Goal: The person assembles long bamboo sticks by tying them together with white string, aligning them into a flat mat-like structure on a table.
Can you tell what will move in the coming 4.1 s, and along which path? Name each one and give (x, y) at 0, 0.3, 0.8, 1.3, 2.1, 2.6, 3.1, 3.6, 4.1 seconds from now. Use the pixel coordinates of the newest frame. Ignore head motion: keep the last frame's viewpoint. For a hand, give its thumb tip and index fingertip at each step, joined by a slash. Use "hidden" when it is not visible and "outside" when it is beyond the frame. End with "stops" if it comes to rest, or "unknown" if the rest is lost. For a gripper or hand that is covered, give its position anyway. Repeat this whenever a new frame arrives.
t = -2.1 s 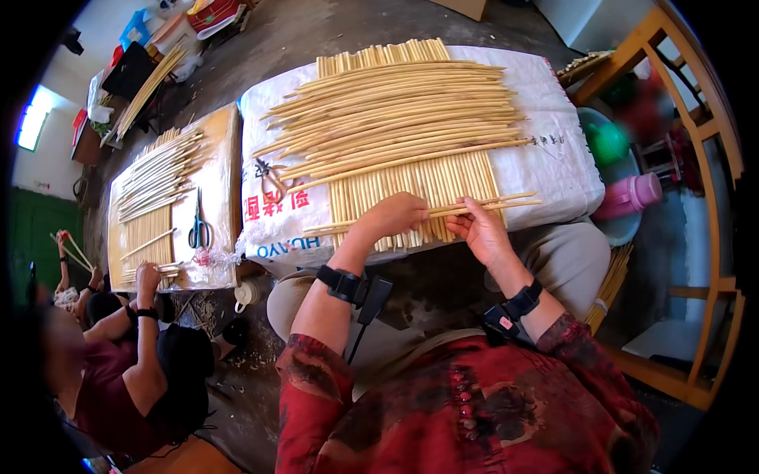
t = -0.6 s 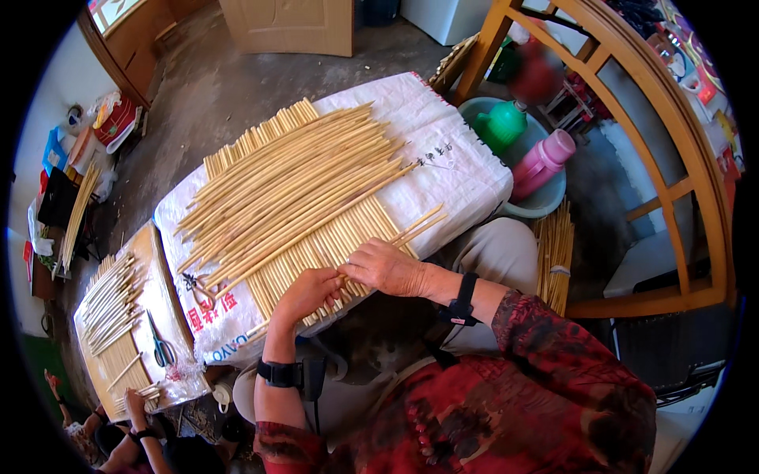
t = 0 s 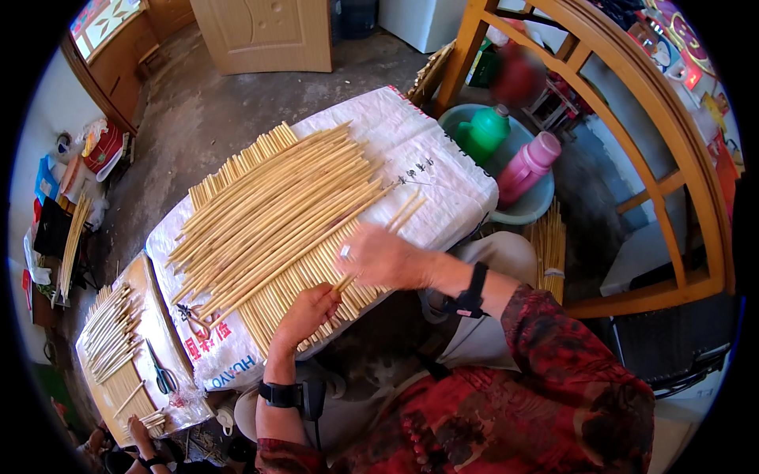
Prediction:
pair of bamboo sticks: (337, 288) (318, 285) (327, 284) (325, 283) (308, 295) (313, 290) (316, 288) (324, 291) (331, 297)
needle with white string: (345, 250) (415, 180) (426, 184) (394, 268) (323, 304) (329, 300) (331, 298) (337, 301) (341, 305)
left hand: (336, 292)/(341, 305) (320, 286)/(325, 299) (326, 286)/(331, 300) (326, 282)/(334, 298) (305, 299)/(318, 310) (308, 297)/(323, 307) (310, 295)/(326, 305) (319, 297)/(332, 307) (328, 303)/(340, 312)
right hand: (359, 274)/(343, 266) (421, 184)/(422, 179) (430, 192)/(432, 192) (391, 265)/(393, 264) (341, 310)/(326, 300) (353, 309)/(330, 297) (356, 306)/(332, 296) (357, 308)/(344, 302) (358, 311)/(345, 303)

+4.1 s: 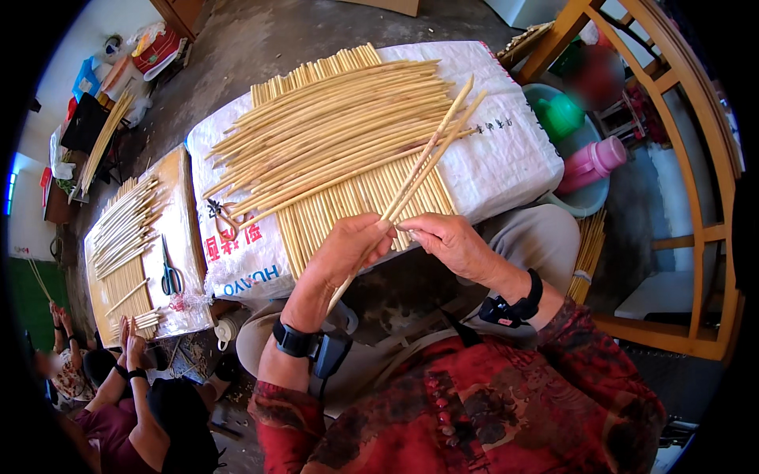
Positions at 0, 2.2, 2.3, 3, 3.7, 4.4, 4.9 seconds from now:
pair of bamboo sticks: (389, 217) (411, 232) stops
needle with white string: (398, 228) (419, 247) (419, 246) (415, 248) (414, 243) stops
left hand: (384, 222)/(393, 237) (404, 243)/(410, 257) (404, 242)/(410, 256) (404, 243)/(410, 256) (399, 241)/(404, 255) (403, 238)/(406, 252) (406, 243)/(404, 259)
right hand: (415, 239)/(404, 227) (434, 255)/(426, 252) (435, 255)/(426, 252) (430, 257)/(421, 254) (431, 249)/(427, 245) stops

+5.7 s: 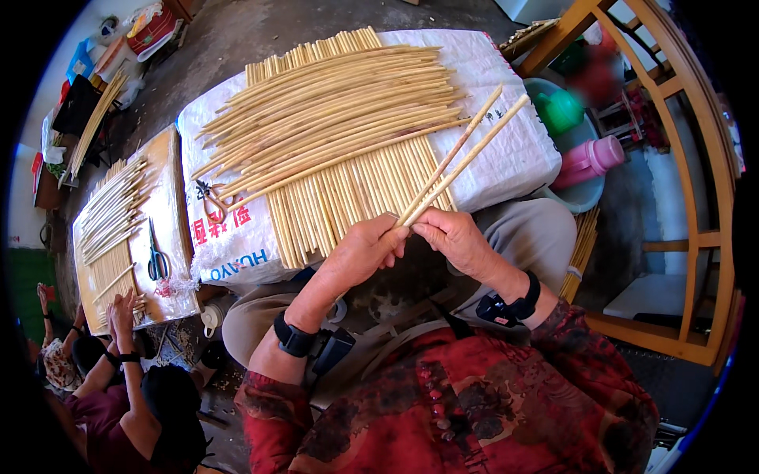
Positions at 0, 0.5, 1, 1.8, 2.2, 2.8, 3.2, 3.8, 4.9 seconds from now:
pair of bamboo sticks: (406, 218) (405, 215) (410, 221) (412, 209) (416, 200) (406, 218) (409, 242) (396, 223) (371, 214)
needle with white string: (412, 225) (420, 220) (417, 229) (405, 216) (393, 206) (406, 207) (403, 147) (522, 50) (401, 136)
left hand: (403, 231)/(403, 242) (402, 227)/(401, 243) (407, 229)/(403, 245) (403, 223)/(398, 240) (405, 218)/(399, 234) (410, 222)/(398, 227) (410, 233)/(401, 235) (395, 224)/(379, 228) (382, 215)/(369, 219)
right hand: (417, 226)/(408, 223) (427, 226)/(421, 218) (425, 230)/(414, 230) (407, 216)/(404, 219) (403, 202)/(397, 208) (409, 221)/(421, 214) (421, 149)/(424, 165) (526, 57)/(511, 49) (412, 148)/(400, 134)

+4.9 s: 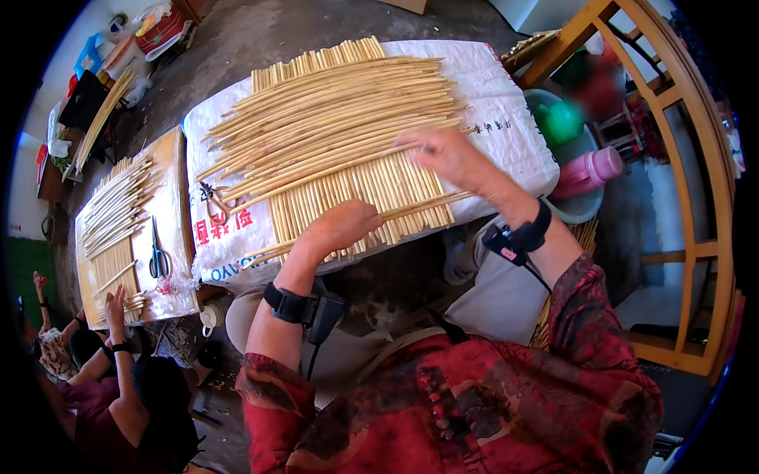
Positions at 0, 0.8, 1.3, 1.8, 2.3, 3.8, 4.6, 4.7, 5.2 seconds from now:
needle with white string: (401, 146) (389, 203) (383, 206) (393, 202) (387, 197) (558, 3) (415, 180) (409, 183) (393, 216)
left hand: (381, 222)/(368, 226) (377, 228)/(370, 225) (361, 222)/(359, 212) (357, 227)/(358, 218) (372, 242)/(359, 207) (377, 250)/(369, 217) (370, 246)/(360, 213) (360, 240)/(353, 212) (355, 244)/(362, 219)
right hand: (411, 158)/(400, 143) (397, 215)/(398, 205) (397, 215)/(397, 206) (400, 213)/(402, 203) (391, 205)/(391, 192) outside (420, 181)/(422, 177) (419, 185)/(419, 181) (397, 220)/(399, 218)

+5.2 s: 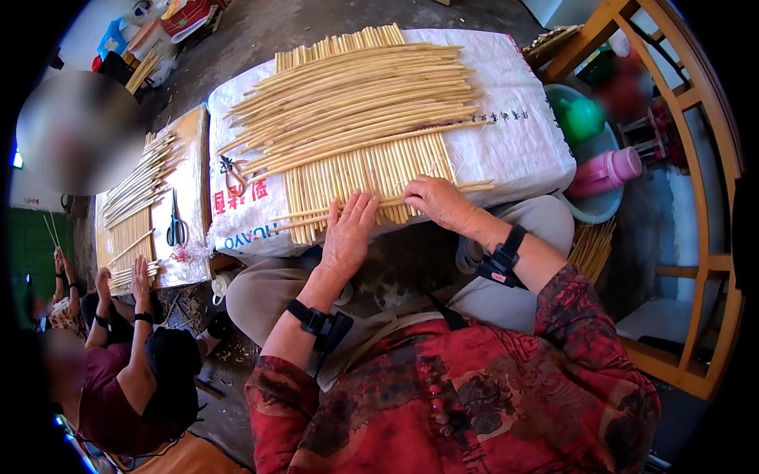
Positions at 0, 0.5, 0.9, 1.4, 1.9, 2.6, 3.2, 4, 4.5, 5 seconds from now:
pair of bamboo sticks: hidden hidden (361, 146) (359, 149) (348, 137) (331, 131) (379, 128) (371, 130) (385, 127) (379, 124)
needle with white string: (403, 197) (403, 202) (418, 134) (496, 140) (500, 136) hidden hidden hidden hidden hidden
left hand: (365, 222)/(372, 198) (365, 228)/(372, 201) (353, 192)/(353, 179) (336, 160)/(337, 156) (321, 155)/(325, 152) (307, 153)/(307, 145) (349, 134)/(349, 135) (322, 126)/(339, 121) (284, 137)/(299, 128) (289, 137)/(302, 129)
right hand: (406, 201)/(409, 199) (406, 203)/(410, 201) (425, 140)/(428, 136) (500, 145)/(499, 145) (503, 148)/(504, 149) (472, 105)/(473, 86) (427, 104)/(416, 108) (430, 117)/(419, 117) stops

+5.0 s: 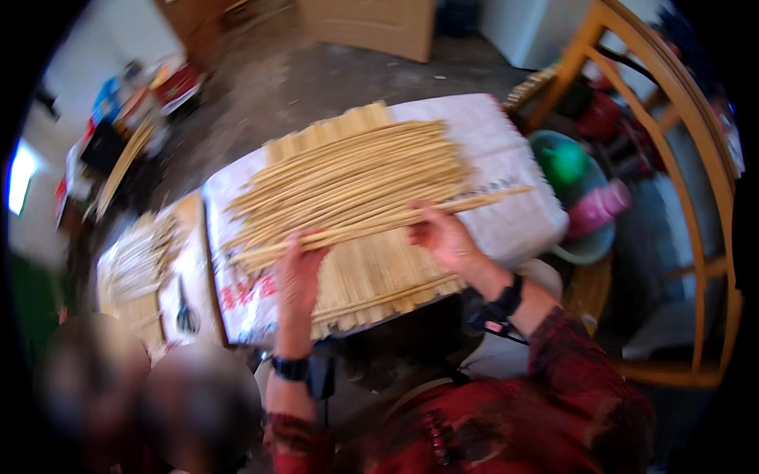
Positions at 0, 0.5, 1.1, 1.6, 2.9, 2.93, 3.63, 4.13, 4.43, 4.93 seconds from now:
pair of bamboo sticks: (379, 225) (366, 231) (371, 227) (511, 107) (367, 243) (362, 238) (380, 244) (368, 251) (374, 262) (379, 279)
left hand: (294, 241)/(305, 231) (310, 239)/(320, 228) (331, 243)/(340, 227) (355, 248)/(365, 242) (334, 245)/(344, 237) (329, 245)/(338, 237) (318, 257)/(329, 251) (323, 259)/(330, 253) (338, 263)/(350, 258) (405, 302)/(412, 303)
right hand: (429, 210)/(414, 207) (430, 205)/(410, 206) (418, 194)/(403, 203) (514, 90)/(497, 84) (388, 238)/(390, 220) (390, 235)/(389, 214) (445, 218)/(437, 219) (423, 256)/(425, 247) (405, 262)/(395, 248) (403, 279)/(392, 268)

